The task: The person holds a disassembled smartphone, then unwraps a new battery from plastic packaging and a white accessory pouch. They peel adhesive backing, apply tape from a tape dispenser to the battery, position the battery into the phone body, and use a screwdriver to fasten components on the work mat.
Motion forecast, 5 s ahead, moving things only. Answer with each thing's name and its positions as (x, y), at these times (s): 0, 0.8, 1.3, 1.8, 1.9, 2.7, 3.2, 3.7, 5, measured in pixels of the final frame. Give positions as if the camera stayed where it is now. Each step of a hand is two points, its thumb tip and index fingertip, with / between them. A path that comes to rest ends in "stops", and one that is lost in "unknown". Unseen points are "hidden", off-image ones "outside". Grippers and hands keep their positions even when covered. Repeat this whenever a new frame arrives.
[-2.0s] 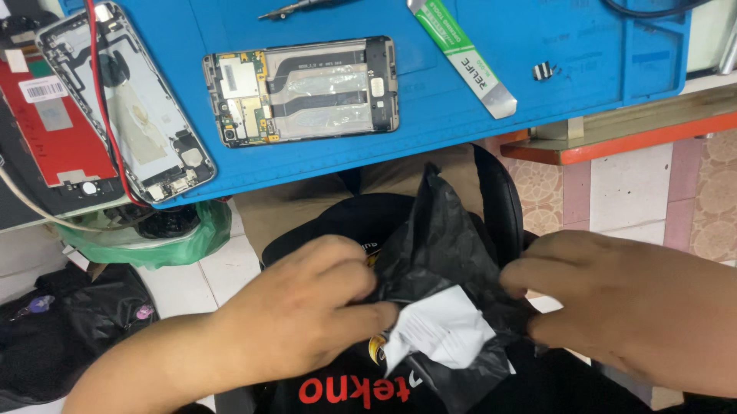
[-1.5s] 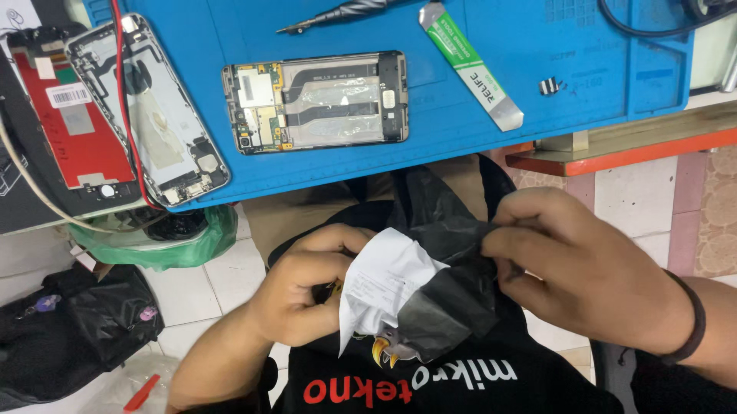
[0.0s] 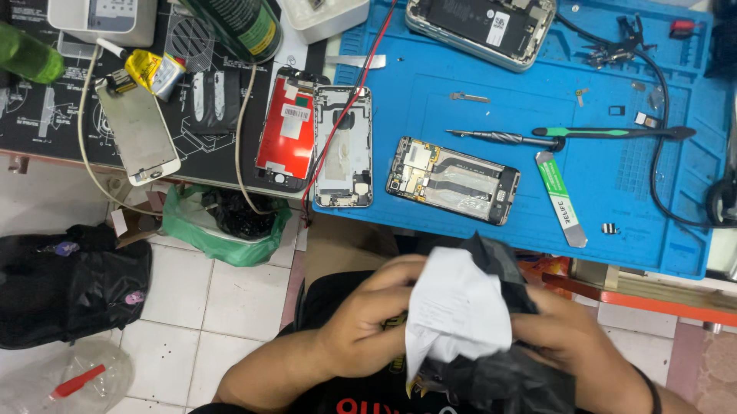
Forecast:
black plastic bag with white paper label: (481, 322) (487, 203) (364, 17) outside outside hidden hidden hidden hidden
white Original Accessories pouch: hidden (585, 197) outside (716, 125) (726, 137) (504, 329) (453, 299) (419, 258) (438, 307)
left hand: (432, 328)/(453, 298) (386, 254)/(397, 235) (312, 26)/(307, 4) outside outside (483, 316)/(484, 304) (434, 329)/(436, 332) (419, 266)/(408, 273) (426, 327)/(431, 271)
right hand: (504, 341)/(489, 309) (677, 206)/(665, 199) outside outside outside (573, 354)/(567, 343) (430, 350)/(448, 349) (426, 264)/(434, 264) (443, 322)/(432, 308)

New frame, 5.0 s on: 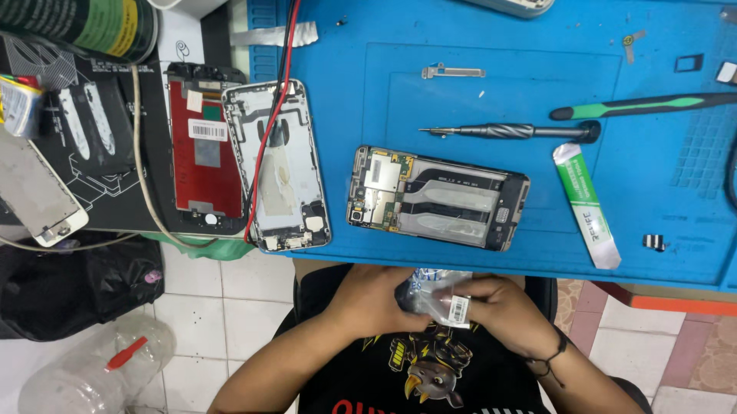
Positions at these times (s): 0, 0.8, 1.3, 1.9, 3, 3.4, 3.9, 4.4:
white Original Accessories pouch: (438, 294) (421, 297) (412, 292) (407, 294) (456, 234) outside stops
black phone battery: hidden hidden hidden (396, 297) (467, 304) (535, 322) outside outside
clear plastic battery sleeve: hidden hidden hidden hidden (475, 307) (548, 327) outside outside
left hand: (425, 321)/(427, 260) (431, 312)/(417, 266) (414, 306)/(400, 259) (368, 292)/(368, 279) (345, 243)/(350, 206) (469, 350)/(449, 249) (376, 299)/(362, 235) unknown
right hand: (445, 307)/(433, 291) (421, 289)/(418, 262) (408, 288)/(408, 267) (421, 302)/(422, 299) (497, 294)/(505, 302) (581, 305)/(586, 308) outside outside

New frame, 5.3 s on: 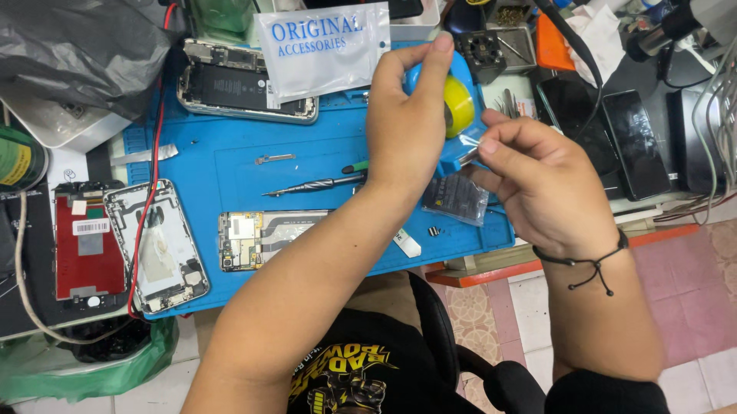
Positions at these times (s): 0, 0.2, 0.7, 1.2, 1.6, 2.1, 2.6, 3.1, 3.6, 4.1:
blue tape dispenser with yellow roll: (449, 109) (445, 103) (440, 110) (441, 118) (451, 82) (505, 24) (468, 63) stops
piece of clear tape: hidden (474, 170) (464, 166) (457, 184) (500, 195) (499, 148) (499, 103) (344, 304) (326, 339) (305, 258)
left hand: (443, 43)/(436, 57) (427, 34)/(425, 52) (414, 45)/(413, 63) (428, 48)/(419, 70) (425, 14)/(425, 38) (476, 52)/(422, 34) (352, 248)/(335, 193) (332, 323)/(325, 281) (317, 349)/(298, 320) (290, 260)/(266, 220)
right hand: (493, 146)/(488, 146) (501, 161)/(495, 164) (470, 169)/(464, 173) (456, 192)/(463, 195) (457, 210)/(496, 197) (492, 59)/(580, 15) (495, 108)/(521, 96) (379, 333)/(375, 321) (349, 345)/(340, 323) (323, 264)/(312, 225)

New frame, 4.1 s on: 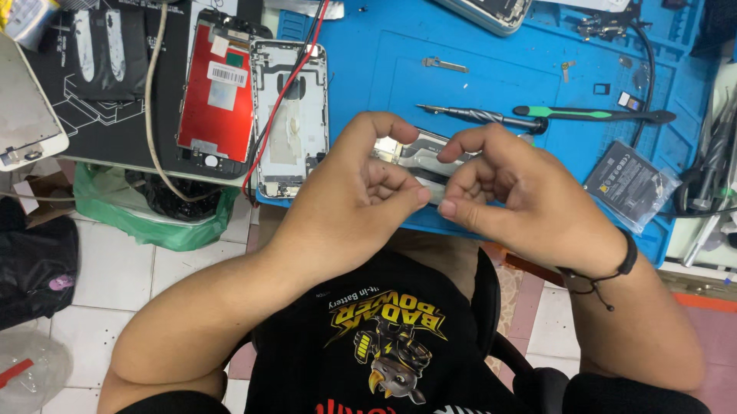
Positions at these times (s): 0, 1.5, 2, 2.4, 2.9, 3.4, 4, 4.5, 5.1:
black phone battery: (628, 184) (628, 184) (628, 184) (628, 184) (625, 188) (579, 238) (500, 219) (491, 201) (692, 264)
clear plastic battery sleeve: (633, 187) (633, 187) (633, 187) (633, 187) (626, 191) (572, 242) (492, 221) (479, 202) (669, 164)
left hand: (422, 194)/(408, 138) (370, 280)/(356, 229) (365, 311)/(363, 263) (360, 308)/(357, 265) (363, 323)/(366, 284) (537, 232)/(520, 192) (490, 198)/(492, 191) (464, 189)/(475, 161) (718, 122)/(730, 12)
right hand: (449, 211)/(449, 163) (473, 209)/(482, 177) unknown

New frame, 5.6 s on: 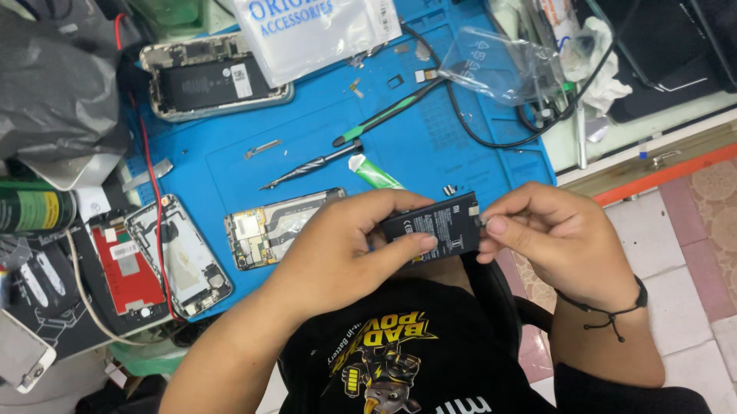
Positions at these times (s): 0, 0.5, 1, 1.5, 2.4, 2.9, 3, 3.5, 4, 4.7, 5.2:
black phone battery: (435, 230) (367, 251) (350, 256) (396, 225) (338, 312) (350, 316) (348, 313) (350, 314) (352, 310) (372, 314) (373, 316)
left hand: (429, 244)/(432, 211) (365, 267)/(363, 232) (348, 276)/(339, 250) (364, 305)/(349, 273) (365, 315)/(365, 303) (376, 323)/(376, 319) (375, 322)/(378, 318) (375, 323)/(376, 312) (378, 319)/(382, 313) (384, 324)/(387, 320) (394, 319)/(388, 304)
right hand: (498, 222)/(490, 213) (485, 181)/(488, 179) (478, 201)/(473, 180) (430, 204)/(413, 181) (369, 281)/(328, 255) (382, 282)/(345, 260) (385, 284)/(347, 261) (392, 278)/(348, 264) (397, 279)/(357, 251) (422, 286)/(384, 217) (425, 296)/(389, 218)

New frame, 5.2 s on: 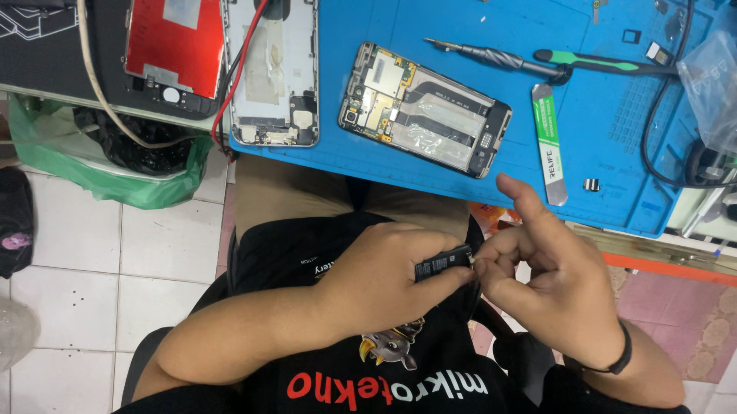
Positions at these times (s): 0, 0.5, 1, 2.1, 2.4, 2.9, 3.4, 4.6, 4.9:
black phone battery: (443, 263) (440, 273) (437, 294) (418, 258) (415, 257) (410, 254) (416, 276) (457, 229) (472, 128)
left hand: (467, 279)/(459, 259) (457, 294)/(458, 279) (444, 321)/(455, 306) (435, 271)/(433, 251) (436, 269)/(434, 246) (428, 269)/(430, 246) (430, 278)/(440, 256) (430, 243)/(443, 216) (415, 218)/(413, 203)
right hand: (484, 268)/(508, 175) (482, 285)/(488, 200) (483, 309)/(459, 235) (460, 272)/(469, 224) (458, 266)/(459, 241) (440, 261)/(457, 232) (443, 273)/(455, 251) (474, 243)/(486, 204) (501, 126)/(499, 99)

